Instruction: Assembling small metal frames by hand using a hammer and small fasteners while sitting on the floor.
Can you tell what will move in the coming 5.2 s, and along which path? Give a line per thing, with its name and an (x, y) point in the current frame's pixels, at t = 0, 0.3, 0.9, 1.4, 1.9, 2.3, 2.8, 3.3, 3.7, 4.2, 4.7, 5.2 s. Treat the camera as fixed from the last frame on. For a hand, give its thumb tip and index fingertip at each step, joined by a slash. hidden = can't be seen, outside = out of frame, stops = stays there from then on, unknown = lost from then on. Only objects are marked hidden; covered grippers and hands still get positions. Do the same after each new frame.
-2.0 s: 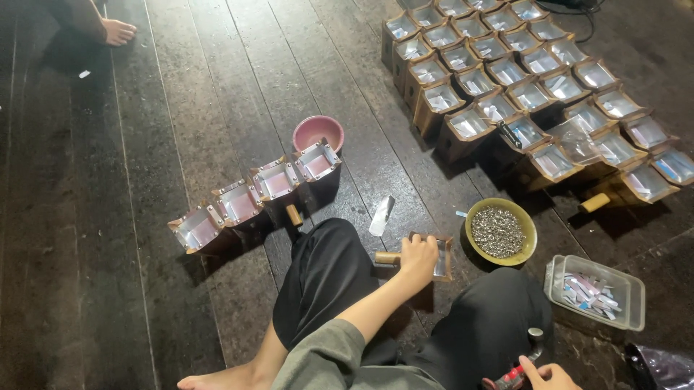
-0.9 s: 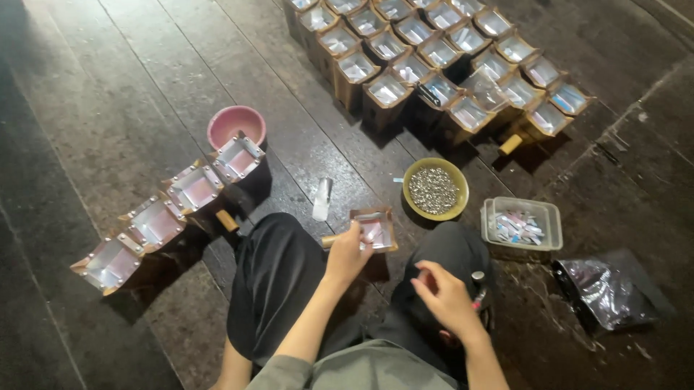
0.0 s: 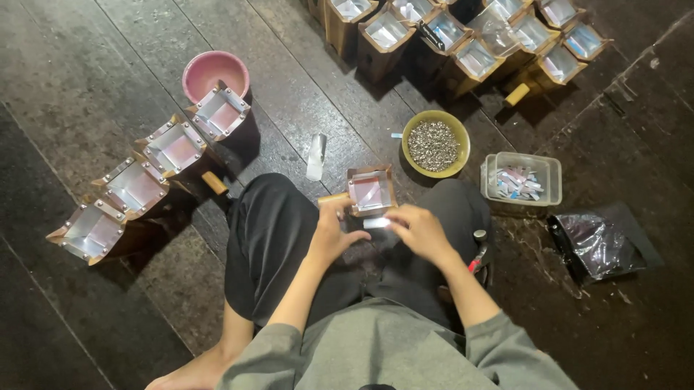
wooden box with metal lining and handle: (371, 192) (368, 192) (368, 190) (370, 190) (365, 178) (368, 175) (367, 168) stops
small metal strip: (376, 223) (370, 212) (370, 209) (373, 208) (379, 190) (379, 186) (383, 184) stops
left hand: (371, 232)/(351, 213) (365, 223)/(357, 210) (362, 217)/(358, 212) (367, 218)/(360, 212) (382, 203)/(371, 204) (373, 187)/(365, 186) (388, 159)/(393, 160) (389, 161)/(391, 160) stops
right hand: (388, 226)/(385, 218) (382, 216)/(381, 210) (378, 218)/(378, 213) (375, 212)/(389, 208) (384, 184)/(389, 172) (382, 182)/(386, 169) (385, 177)/(386, 178) stops

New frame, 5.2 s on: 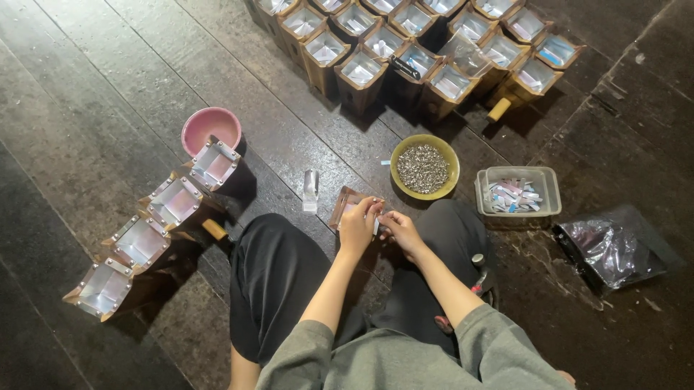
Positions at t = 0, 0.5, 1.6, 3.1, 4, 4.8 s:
red-handled claw hammer: (477, 286) (477, 286) (477, 291) (412, 218) (433, 221) (409, 226)
right hand: (379, 216)/(380, 222) (380, 217)/(382, 222) (479, 289)/(474, 294) (416, 237)/(422, 206) (439, 235)/(452, 202) (416, 242)/(424, 214)

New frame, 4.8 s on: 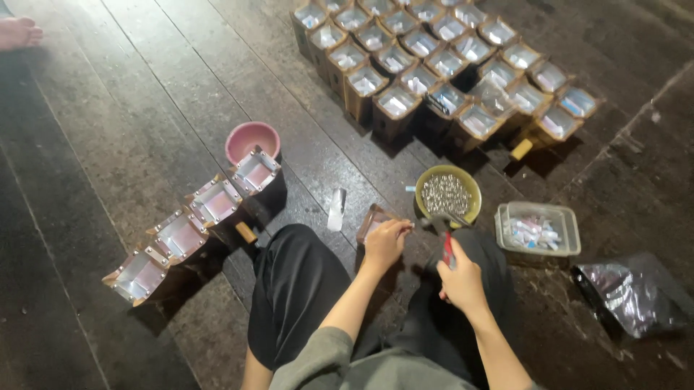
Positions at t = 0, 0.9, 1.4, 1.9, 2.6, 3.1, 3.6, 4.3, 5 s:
wooden box with metal lining and handle: (380, 226) (388, 238) (386, 237) (387, 238) (387, 235) (388, 236) (388, 237) (391, 238) (394, 242)
red-handled claw hammer: (448, 243) (490, 326) (487, 301) stops
left hand: (408, 233)/(408, 230) (403, 236)/(384, 217) (402, 234)/(380, 218) (403, 234)/(383, 218) (402, 232)/(383, 216) (404, 232)/(384, 216) (406, 232)/(386, 216) stops
right hand: (442, 267)/(451, 242) (473, 286)/(489, 274) (406, 214)/(405, 217) (461, 188)/(456, 190) (449, 201)/(452, 203) (455, 199)/(458, 199) (421, 211)/(419, 209) (409, 227)/(409, 228) (407, 229)/(408, 230)

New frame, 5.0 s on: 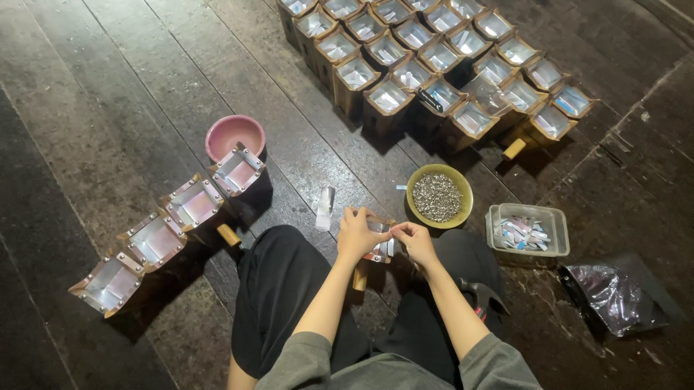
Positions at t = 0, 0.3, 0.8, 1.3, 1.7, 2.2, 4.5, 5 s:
wooden box with metal lining and handle: (376, 243) (376, 242) (376, 239) (377, 240) (379, 239) (380, 240) (375, 226) (387, 231)
red-handled claw hammer: (480, 309) (480, 309) (479, 313) (478, 316) (452, 261) (443, 243) (504, 298) (504, 298)
left hand: (391, 237)/(371, 220) (392, 236)/(372, 219) (391, 234)/(371, 218) (387, 235)/(370, 216) (393, 240)/(371, 219) (392, 242)/(372, 218) (356, 223)/(353, 213) (376, 213)/(382, 208)
right hand: (390, 228)/(390, 229) (391, 227)/(393, 232) (418, 233)/(420, 233) (471, 325)/(472, 316) (437, 279)/(451, 253) (430, 264)/(437, 232) unknown

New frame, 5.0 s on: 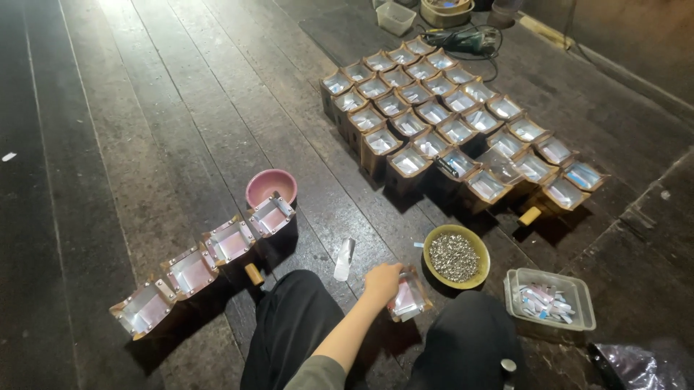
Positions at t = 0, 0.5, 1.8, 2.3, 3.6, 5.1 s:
wooden box with metal lining and handle: (404, 296) (395, 303) (384, 286) (384, 286) (391, 297) (393, 304)
red-handled claw hammer: (507, 375) (501, 375) (501, 384) (501, 384) (501, 384) outside
left hand: (395, 277)/(401, 273) (409, 287)/(401, 286) (363, 286)/(361, 274) (364, 278)/(360, 269) (415, 379)/(425, 370) (393, 285)/(388, 272)

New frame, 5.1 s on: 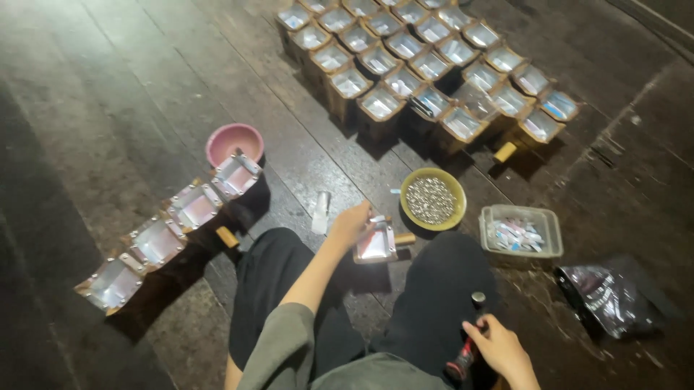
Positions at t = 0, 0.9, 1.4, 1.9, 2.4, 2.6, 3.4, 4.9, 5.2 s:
wooden box with metal lining and handle: (373, 242) (380, 259) (379, 253) (381, 256) (382, 261) (382, 261) (380, 261) (385, 266) (386, 265)
red-handled claw hammer: (470, 342) (473, 323) (473, 323) (473, 323) (473, 323) (473, 323) (473, 323) (470, 348) (484, 339)
left hand: (372, 224)/(366, 212) (363, 246)/(359, 237) (363, 252)/(360, 246) (364, 255)/(360, 251) (365, 253)/(347, 237) (364, 251)/(344, 237) (362, 250)/(347, 243) (360, 253)/(360, 246) (360, 256)/(364, 248)
right hand: (469, 328)/(479, 332) (410, 294)/(415, 274) (398, 269)/(397, 253) (406, 272)/(406, 248) (408, 276)/(409, 253) (408, 277)/(409, 253) (405, 276)/(406, 253) (468, 340)/(472, 346) (482, 342)/(480, 331)

